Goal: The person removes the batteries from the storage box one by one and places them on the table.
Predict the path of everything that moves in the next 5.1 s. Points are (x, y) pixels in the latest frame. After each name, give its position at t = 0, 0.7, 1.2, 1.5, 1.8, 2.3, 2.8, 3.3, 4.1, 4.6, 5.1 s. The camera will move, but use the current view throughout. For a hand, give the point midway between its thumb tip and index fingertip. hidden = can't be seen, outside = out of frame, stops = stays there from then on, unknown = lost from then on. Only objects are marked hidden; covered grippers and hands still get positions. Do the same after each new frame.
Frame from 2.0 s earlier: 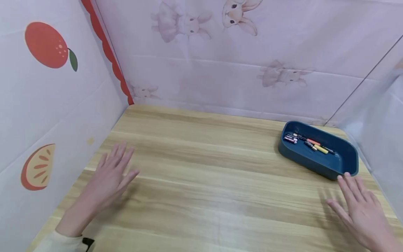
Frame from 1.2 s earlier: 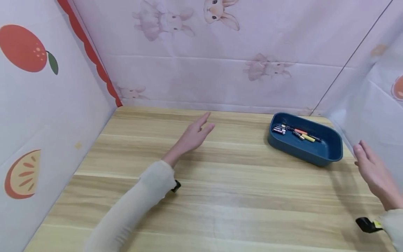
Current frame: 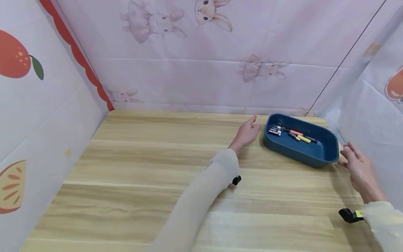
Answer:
dark blue storage box: (301, 140) (301, 141) (297, 142) (294, 142) (286, 142) (270, 143) (256, 145) (243, 148) (228, 154) (218, 163) (205, 173)
left hand: (256, 118) (264, 124) (262, 125) (257, 126) (250, 126) (235, 129) (222, 132) (208, 137) (192, 147) (180, 157) (166, 168)
right hand: (342, 144) (334, 145) (330, 145) (326, 145) (318, 145) (303, 145) (288, 145) (273, 147) (257, 155) (248, 163) (237, 172)

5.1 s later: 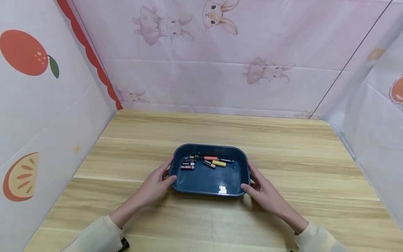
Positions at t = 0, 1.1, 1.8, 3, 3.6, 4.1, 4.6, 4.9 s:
dark blue storage box: (210, 170) (185, 185) stops
yellow battery: (219, 163) (219, 163) (219, 163) (197, 177) (195, 178) (192, 179) (198, 163) (222, 149)
left hand: (172, 165) (147, 180) stops
right hand: (241, 171) (219, 186) (220, 181) (194, 174) (192, 178) (191, 181) (197, 167) (220, 153)

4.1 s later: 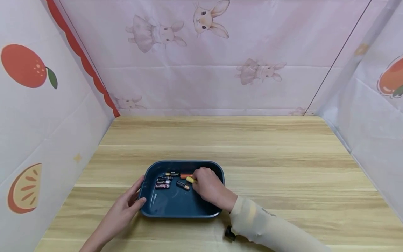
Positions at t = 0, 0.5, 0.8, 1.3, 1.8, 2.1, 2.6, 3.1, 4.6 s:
yellow battery: (191, 181) (196, 165) (219, 149) (259, 135) (266, 140) (260, 146) (247, 152) (238, 158) (237, 159)
right hand: (189, 183) (195, 168) (217, 154) (255, 137) (261, 142) (255, 148) (242, 155) (235, 161) (233, 163)

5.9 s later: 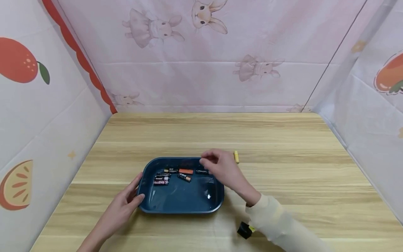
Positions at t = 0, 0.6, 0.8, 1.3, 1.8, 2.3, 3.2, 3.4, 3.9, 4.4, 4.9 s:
black and copper battery: (184, 177) (184, 177) (182, 176) (183, 178) (181, 173) (209, 137) (248, 129) (248, 137) (244, 150) (241, 154) (241, 154)
right hand: (198, 159) (181, 175) (180, 177) (181, 183) (180, 176) (206, 143) (243, 132) (244, 140) (240, 154) (237, 157) (237, 157)

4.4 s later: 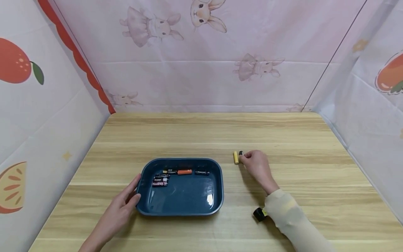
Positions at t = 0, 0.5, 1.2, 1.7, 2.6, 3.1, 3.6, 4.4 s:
right hand: (237, 158) (237, 159) (239, 157) (236, 148) (190, 167) (184, 170) (181, 176) (181, 169)

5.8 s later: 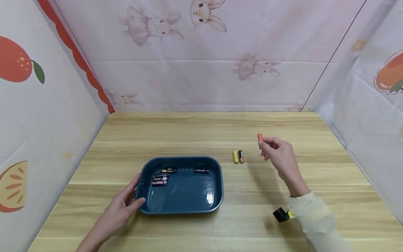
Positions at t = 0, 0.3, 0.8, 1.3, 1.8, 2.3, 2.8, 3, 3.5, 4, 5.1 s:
orange battery: (261, 139) (258, 147) (253, 153) (251, 153) (251, 153) (253, 153) (253, 154) (252, 155) (253, 155) (250, 156) (250, 157)
right hand: (255, 141) (254, 149) (249, 154) (246, 155) (246, 155) (249, 155) (250, 154) (248, 155) (248, 151) (244, 156) (246, 154)

